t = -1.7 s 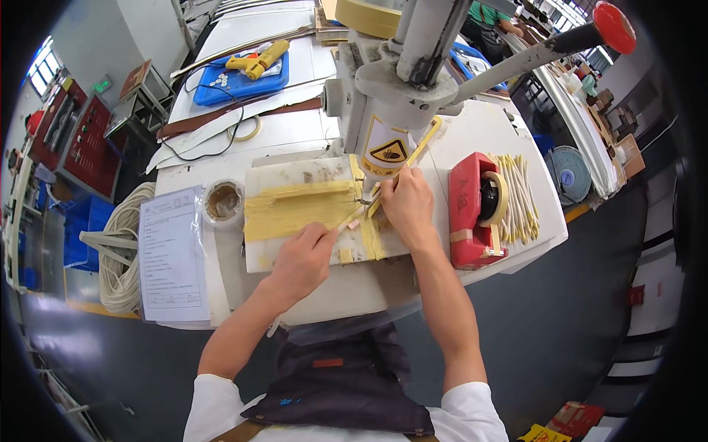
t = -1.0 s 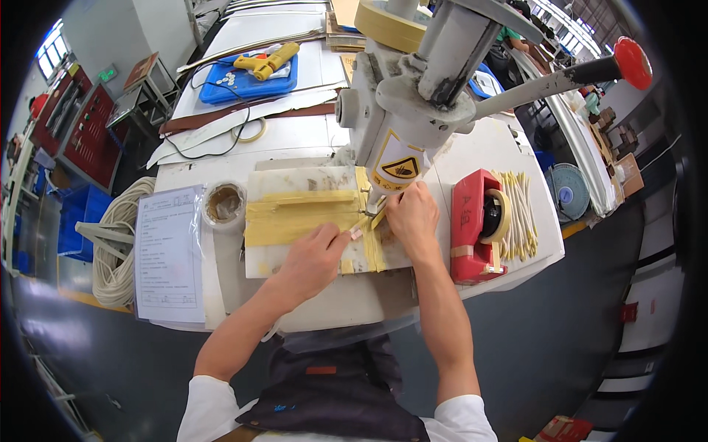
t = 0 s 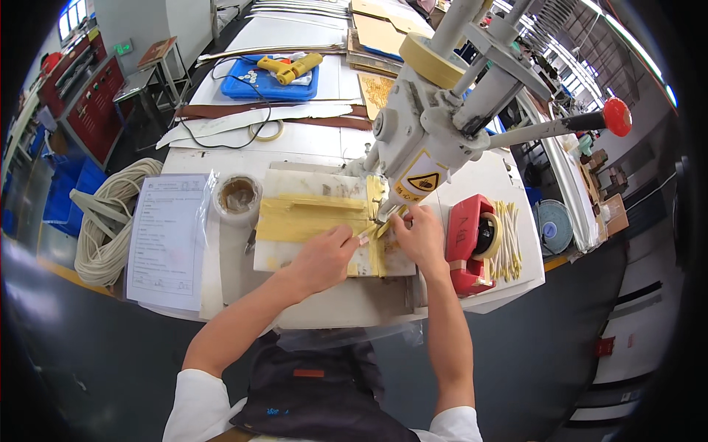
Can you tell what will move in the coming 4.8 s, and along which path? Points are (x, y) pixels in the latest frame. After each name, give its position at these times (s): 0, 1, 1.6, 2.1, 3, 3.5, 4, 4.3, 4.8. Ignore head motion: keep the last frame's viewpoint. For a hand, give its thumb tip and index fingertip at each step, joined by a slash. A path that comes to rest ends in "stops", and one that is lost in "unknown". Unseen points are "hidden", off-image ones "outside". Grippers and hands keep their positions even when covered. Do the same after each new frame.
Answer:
press lever with red knob: (559, 127) (529, 204) (546, 124) (526, 126) stops
long white cord: (356, 236) (354, 242) (332, 227) (334, 228) (344, 337) (341, 344) (342, 340) (342, 310) (356, 338)
short white cord piece with taped ends: hidden hidden (408, 196) (409, 190) (383, 316) (386, 313) (419, 321) (516, 214) hidden
left hand: (345, 252)/(362, 242) (342, 253)/(358, 245) (339, 233)/(334, 222) (343, 233)/(335, 230) (372, 349)/(375, 343) (370, 362)/(372, 351) (367, 359)/(371, 338) (340, 319)/(354, 315) (353, 336)/(352, 330)
right hand: (396, 218)/(407, 210) (604, 275)/(581, 281) (629, 100)/(593, 76) (384, 233)/(376, 221) (400, 277)/(406, 273) (398, 269)/(398, 263) (422, 319)/(421, 283) (507, 225)/(514, 217) (378, 347)/(376, 333)

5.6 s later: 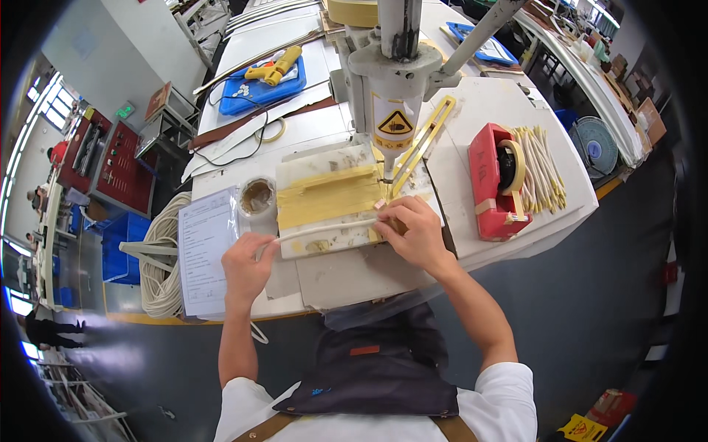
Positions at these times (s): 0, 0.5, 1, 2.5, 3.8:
long white cord: (299, 232) (299, 235) (298, 268) (421, 278) (426, 318)
strip of masking tape: hidden hidden hidden (443, 305) (422, 320)
left hand: (274, 245)/(271, 240) (275, 245)/(276, 240) (287, 277)/(289, 275) (404, 290)/(411, 280) (424, 331)/(415, 315)
right hand: (381, 226)/(385, 217) (385, 224)/(386, 218) (537, 197)/(535, 193) (442, 309)/(446, 309) (433, 313)/(438, 306)

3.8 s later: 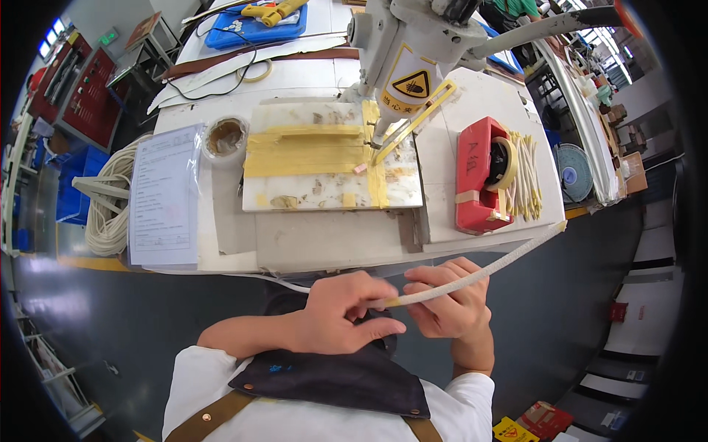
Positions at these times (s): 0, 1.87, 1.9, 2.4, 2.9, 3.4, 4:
long white cord: (398, 301) (403, 296) (403, 299) (396, 286) (400, 297) (399, 301) (373, 249)
strip of masking tape: (393, 302) (399, 296) (401, 299) (403, 276) (405, 286) (383, 272) (359, 256)
left hand: (395, 314)/(387, 296) (393, 308)/(390, 294) (395, 310)/(391, 297) (390, 296)/(388, 288) (389, 300)/(383, 284) (387, 296)/(383, 318) (367, 264)/(350, 260)
right hand: (404, 295)/(412, 290) (410, 293)/(402, 288) (411, 294)/(403, 290) (397, 317)/(414, 267) (397, 306)/(396, 293) (403, 317)/(395, 306) (412, 225)/(390, 217)

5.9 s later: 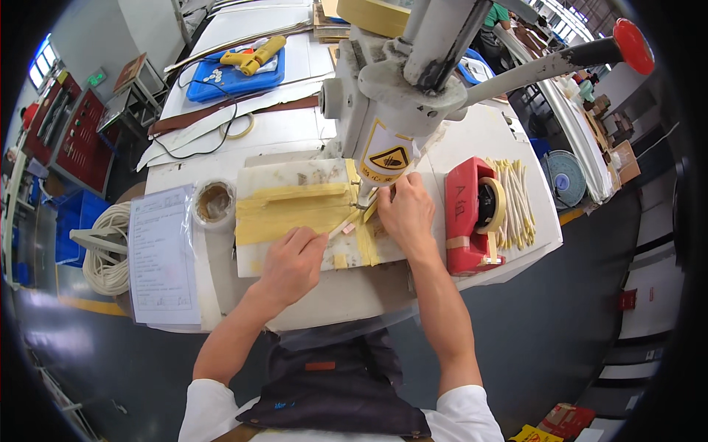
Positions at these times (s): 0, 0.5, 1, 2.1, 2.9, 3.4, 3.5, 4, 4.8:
press lever with red knob: (559, 62) (559, 62) (559, 62) (544, 68) (509, 63) stops
long white cord: (334, 232) (336, 232) (335, 232) (314, 213) (310, 216) (316, 263) (324, 283) (337, 295) (367, 317)
short white cord piece with taped ends: hidden hidden hidden (400, 164) (397, 162) (392, 302) (363, 318) (338, 318) (423, 281)
left hand: (321, 248)/(325, 240) (324, 248)/(328, 241) (323, 246)/(327, 240) (313, 231)/(308, 218) (312, 228)/(306, 221) (314, 279)/(318, 269) (323, 297)/(329, 285) (335, 305)/(340, 294) (347, 328)/(354, 321)
right hand: (384, 187)/(398, 170) (383, 187)/(396, 170) (423, 164)/(432, 149) (615, 75)/(571, 16) (378, 209)/(371, 201) (383, 305)/(395, 290) (364, 301)/(370, 283) (354, 288)/(352, 273) (471, 236)/(463, 219)

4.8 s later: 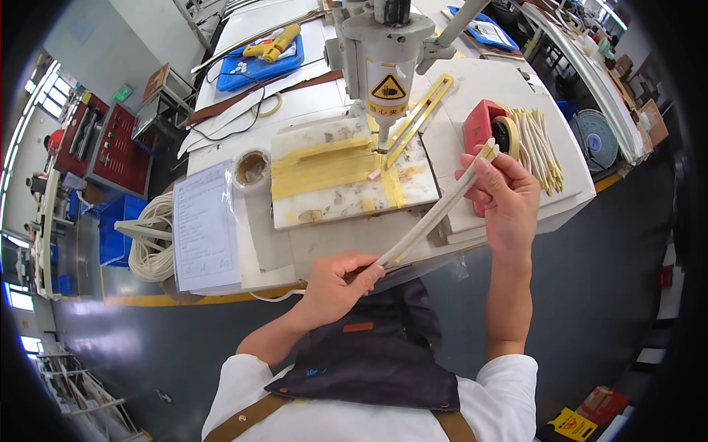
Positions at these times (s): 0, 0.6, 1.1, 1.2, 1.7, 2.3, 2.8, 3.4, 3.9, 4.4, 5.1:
long white cord: (393, 252) (377, 254) (361, 243) (363, 244) (381, 256) (397, 246) (404, 247) (409, 259) (411, 262) (410, 278) (420, 288)
short white cord piece with taped ends: (442, 210) (602, 134) (546, 141) hidden hidden hidden hidden hidden hidden hidden hidden
strip of masking tape: hidden hidden hidden hidden hidden hidden (527, 205) (411, 272) (406, 267) (404, 280) (417, 282)
left hand: (376, 269)/(384, 264) (358, 271)/(364, 265) (346, 260)/(350, 255) (347, 261)/(352, 257) (370, 271)/(374, 265) (382, 260)/(388, 258) (388, 262)/(398, 258) (397, 272)/(405, 261) (397, 276)/(403, 261) (410, 284)/(404, 272) (409, 293)/(414, 317)
right hand: (481, 161)/(474, 149) (620, 156)/(619, 149) (538, 157)/(538, 156) (520, 162)/(518, 170) (525, 180)/(515, 182) (512, 214)/(511, 219) (529, 216)/(529, 218) (414, 275)/(427, 280) (411, 270)/(425, 274) (416, 276)/(422, 270) (413, 281)/(423, 230)

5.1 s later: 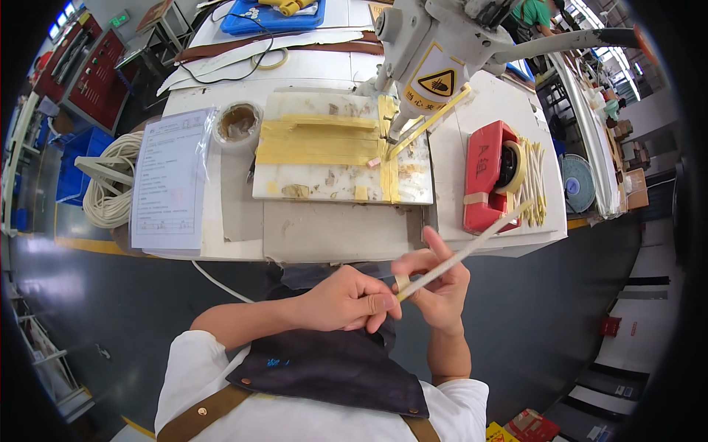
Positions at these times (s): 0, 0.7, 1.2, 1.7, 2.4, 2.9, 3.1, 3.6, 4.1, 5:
press lever with red knob: (575, 40) (575, 40) (575, 40) (575, 40) (575, 40) (575, 40) (575, 40) (575, 40) (575, 40) (544, 40)
long white cord: (404, 293) (397, 278) (390, 272) (398, 249) (354, 172) (348, 172) (347, 171) (356, 167) (354, 164) (336, 156)
strip of masking tape: (402, 286) (393, 279) (388, 274) (381, 222) (371, 164) (373, 160) (373, 158) hidden hidden hidden
left hand: (394, 297)/(391, 321) (377, 286)/(382, 269) (377, 274)/(378, 297) (368, 265)/(371, 272) (341, 188)/(345, 176) (336, 186)/(341, 172) (335, 186)/(339, 174) (345, 179)/(349, 168) (342, 177)/(347, 170) (333, 167)/(334, 153)
right hand: (397, 284)/(418, 234) (396, 287)/(394, 274) (391, 275)/(388, 263) (400, 250)/(379, 253) (408, 134)/(411, 134) (405, 131)/(415, 127) (405, 133)/(418, 122) (404, 133)/(418, 124) (643, 89)/(620, 42) unknown

